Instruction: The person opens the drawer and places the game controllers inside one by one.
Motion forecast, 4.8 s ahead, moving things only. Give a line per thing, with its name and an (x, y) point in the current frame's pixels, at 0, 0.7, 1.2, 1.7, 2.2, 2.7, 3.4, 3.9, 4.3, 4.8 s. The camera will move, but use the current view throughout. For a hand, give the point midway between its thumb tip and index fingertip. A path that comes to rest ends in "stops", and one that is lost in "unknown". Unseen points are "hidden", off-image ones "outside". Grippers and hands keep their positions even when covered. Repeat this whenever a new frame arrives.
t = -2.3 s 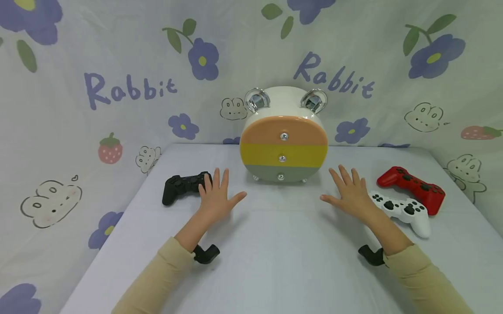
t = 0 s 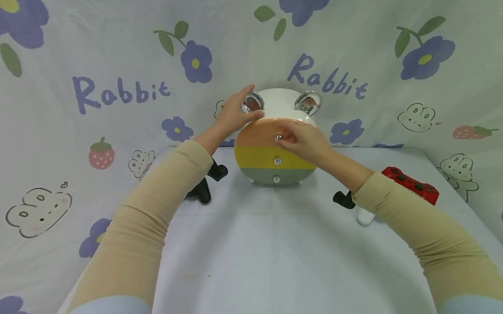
orange drawer: (277, 133) (277, 135) (278, 136) (277, 138) (277, 142) (277, 148) (277, 156) (277, 161) (277, 165) (277, 168)
right hand: (268, 134) (266, 140) (268, 141) (269, 143) (270, 147) (269, 152) (272, 160) (272, 166) (272, 171) (273, 176)

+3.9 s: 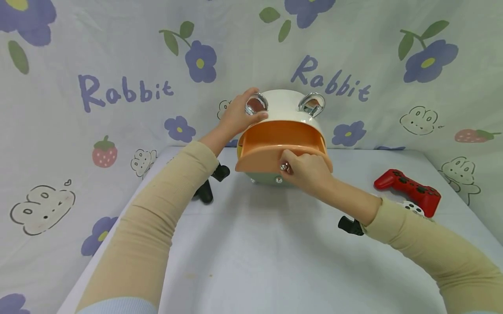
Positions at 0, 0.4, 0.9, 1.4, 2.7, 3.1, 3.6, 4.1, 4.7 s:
orange drawer: (281, 161) (281, 165) (281, 169) (281, 173) (284, 178) stops
right hand: (276, 167) (276, 171) (277, 176) (280, 179) (283, 187) (321, 175) (361, 173) (385, 183) (387, 200)

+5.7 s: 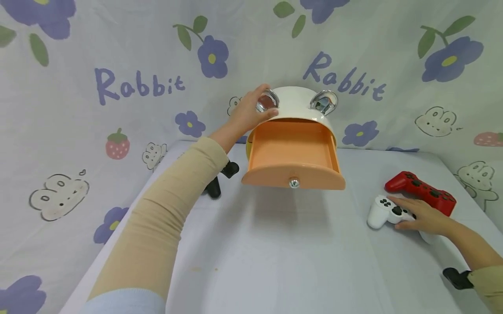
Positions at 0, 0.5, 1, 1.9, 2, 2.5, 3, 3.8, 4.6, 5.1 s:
white game controller: (404, 214) (404, 214) (401, 201) (408, 171) (408, 169) (410, 158) (405, 143) (373, 129) (333, 131) (316, 134)
right hand: (385, 213) (385, 213) (384, 201) (391, 173) (391, 171) (392, 158) (389, 146) (354, 132) (316, 134) (299, 137)

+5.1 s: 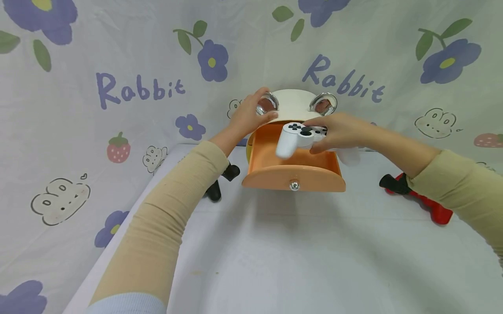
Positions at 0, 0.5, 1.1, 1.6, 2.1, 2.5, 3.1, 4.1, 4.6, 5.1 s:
white game controller: (315, 136) (302, 141) (293, 144) (292, 144) (292, 144) (292, 143) (293, 139) stops
right hand: (299, 139) (288, 141) (278, 146) (277, 146) (276, 145) (277, 143) (286, 141) (296, 194) (285, 199) (284, 192)

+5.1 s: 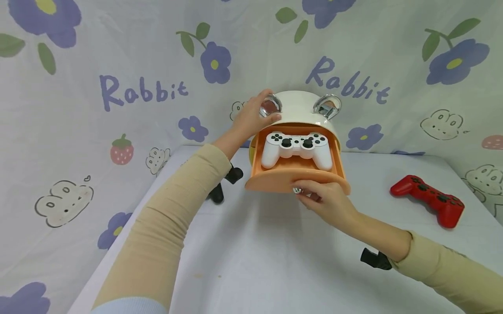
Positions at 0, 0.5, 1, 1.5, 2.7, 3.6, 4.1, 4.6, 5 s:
orange drawer: (296, 180) (297, 171) (296, 162) (294, 153) (293, 141) (293, 138) stops
right hand: (288, 195) (287, 184) (286, 173) (285, 161) (282, 148) (283, 145) (284, 145) (287, 144) (292, 144)

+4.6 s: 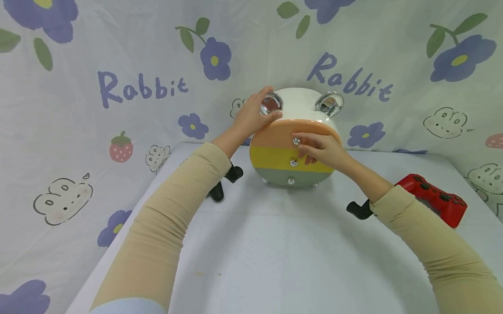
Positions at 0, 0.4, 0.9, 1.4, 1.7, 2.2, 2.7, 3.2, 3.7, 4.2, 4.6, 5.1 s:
yellow drawer: (293, 160) (293, 160) (293, 160) (292, 160) (292, 160) (293, 160) (293, 162) (292, 165) (291, 170) (291, 175) (292, 181) (290, 188)
right hand: (288, 142) (293, 143) (287, 165) (282, 164) (282, 164) (282, 165) (281, 166) (281, 172) (281, 178) (281, 183) (284, 190) (284, 198)

